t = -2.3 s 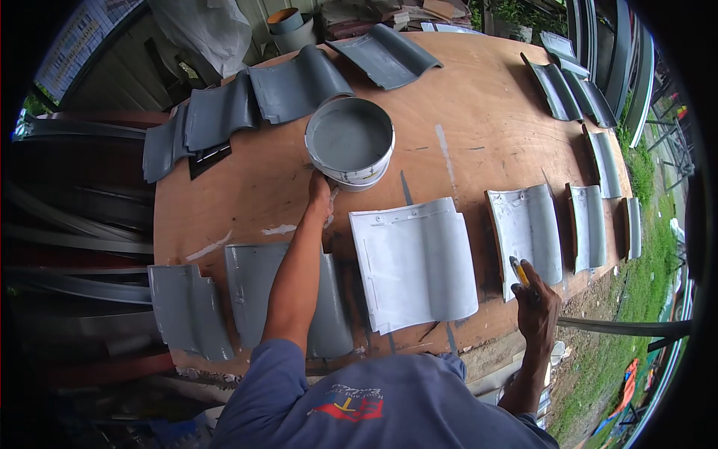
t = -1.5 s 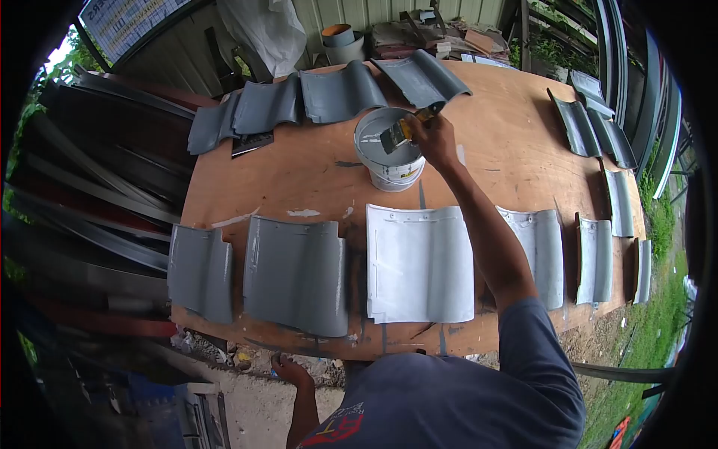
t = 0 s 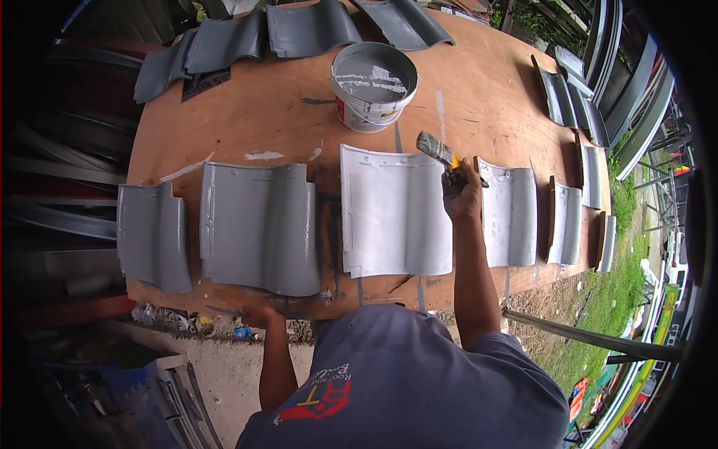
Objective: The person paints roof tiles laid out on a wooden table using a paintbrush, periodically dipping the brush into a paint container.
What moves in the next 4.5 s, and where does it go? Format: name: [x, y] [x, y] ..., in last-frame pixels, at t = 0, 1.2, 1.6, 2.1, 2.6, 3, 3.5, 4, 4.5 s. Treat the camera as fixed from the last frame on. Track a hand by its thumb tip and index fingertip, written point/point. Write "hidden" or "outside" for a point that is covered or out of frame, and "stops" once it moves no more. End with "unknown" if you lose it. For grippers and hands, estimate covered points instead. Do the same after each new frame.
paintbrush with yellow and black handle: [447, 161] [531, 263] [529, 272] [517, 265] [523, 261] [519, 266] [524, 275] [520, 260] [410, 159]
left hand: [240, 308]/[247, 309] [395, 179]/[397, 163] [393, 163]/[391, 159] [397, 182]/[393, 161] [418, 190]/[408, 166] [395, 180]/[398, 166] [384, 182]/[385, 158] [407, 212]/[402, 186] [276, 317]/[275, 310]
right hand: [467, 161]/[461, 162] [541, 272]/[535, 264] [538, 282]/[532, 272] [531, 274]/[525, 265] [537, 269]/[531, 260] [532, 276]/[526, 268] [534, 287]/[530, 279] [537, 266]/[530, 259] [406, 162]/[411, 159]

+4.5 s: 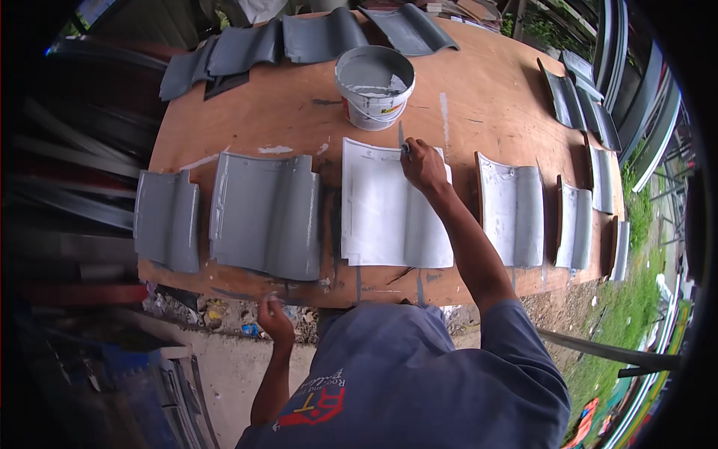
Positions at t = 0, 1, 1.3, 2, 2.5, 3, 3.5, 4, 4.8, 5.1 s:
paintbrush with yellow and black handle: [406, 149] [373, 146] [372, 160] [360, 175] [362, 158] [358, 236] [221, 204] [224, 227] [389, 152] [382, 146]
left hand: [273, 297]/[274, 292] [232, 294]/[238, 288] [232, 292]/[239, 283] [232, 291]/[240, 282] [232, 291]/[241, 287] [232, 291]/[243, 290] [230, 292]/[241, 294] [233, 290]/[242, 293] stops
right hand: [402, 151]/[407, 149] [371, 141]/[375, 142] [370, 163]/[372, 153] [362, 183]/[361, 173] [371, 162]/[370, 155] [364, 243]/[358, 233] [228, 213]/[215, 207] [232, 230]/[220, 225] [393, 145]/[396, 148] [381, 142]/[385, 144]

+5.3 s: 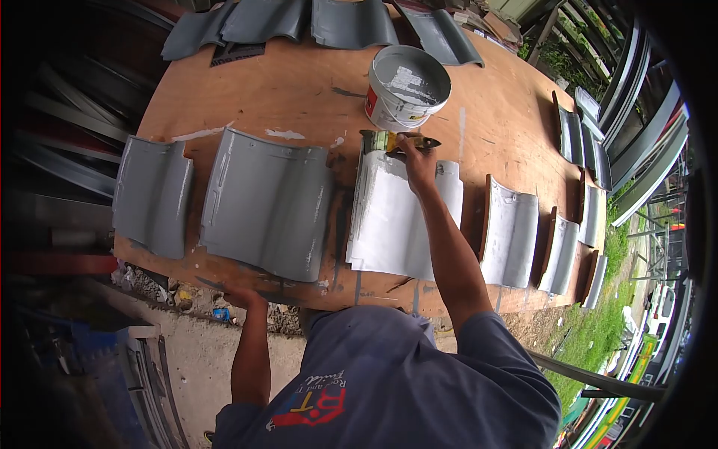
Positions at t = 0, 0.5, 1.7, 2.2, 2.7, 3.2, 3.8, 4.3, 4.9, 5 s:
paintbrush with yellow and black handle: [392, 141] [389, 156] [404, 149] [388, 257] [391, 204] [406, 194] [388, 261] [386, 261] [379, 260] [377, 270]
right hand: [401, 136]/[398, 137] [394, 164]/[396, 157] [408, 154]/[409, 146] [395, 264]/[390, 254] [400, 212]/[400, 204] [410, 203]/[411, 197] [392, 268]/[390, 259] [393, 274]/[393, 264] [383, 270]/[383, 261] [383, 279]/[381, 270]

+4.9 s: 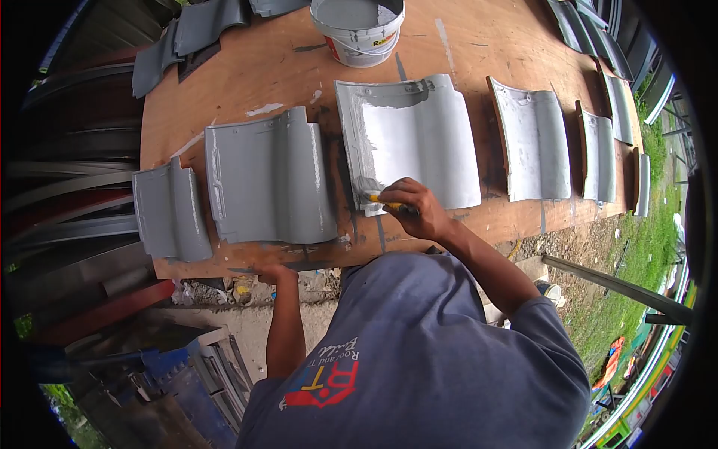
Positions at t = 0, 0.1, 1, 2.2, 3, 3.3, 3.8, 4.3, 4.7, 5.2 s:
paintbrush with yellow and black handle: [379, 199] [382, 210] [376, 217] [385, 219] [387, 179] [396, 147] [391, 103] [387, 88] [388, 151] [391, 75]
right hand: [388, 209]/[383, 199] [392, 219]/[386, 209] [392, 224]/[387, 217] [397, 229]/[390, 219] [395, 191]/[390, 183] [403, 148]/[396, 140] [396, 109]/[391, 100] [393, 94]/[389, 88] [396, 156]/[389, 149] [395, 80]/[393, 70]

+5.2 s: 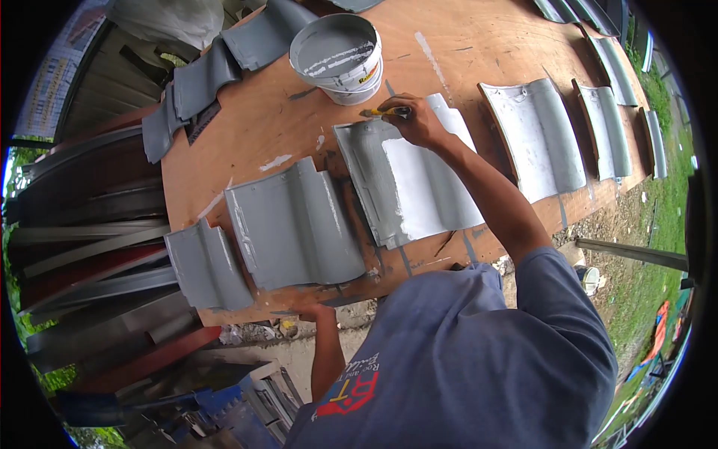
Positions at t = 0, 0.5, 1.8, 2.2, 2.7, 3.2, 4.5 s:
paintbrush with yellow and black handle: [381, 113] [411, 251] [395, 184] [389, 216] [368, 221] [374, 239] [362, 168]
right hand: [386, 118]/[381, 108] [423, 255]/[416, 249] [406, 192]/[402, 182] [400, 223]/[393, 214] [383, 230]/[370, 221] [396, 247]/[375, 241] [369, 169]/[369, 159]

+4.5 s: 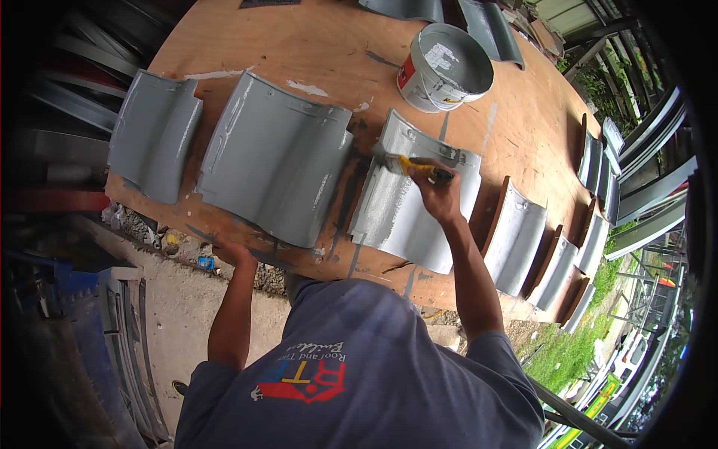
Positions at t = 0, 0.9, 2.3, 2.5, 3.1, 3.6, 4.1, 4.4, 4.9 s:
paintbrush with yellow and black handle: [404, 165] [386, 222] [443, 139] [472, 147] [418, 201] [435, 174] [415, 224] [414, 253] [402, 254]
right hand: [412, 171]/[414, 163] [394, 230]/[391, 217] [449, 136]/[450, 142] [468, 143]/[471, 153] [422, 200]/[425, 199] [428, 183]/[433, 180] [415, 228]/[416, 223] [420, 251]/[419, 248] [406, 252]/[408, 248]

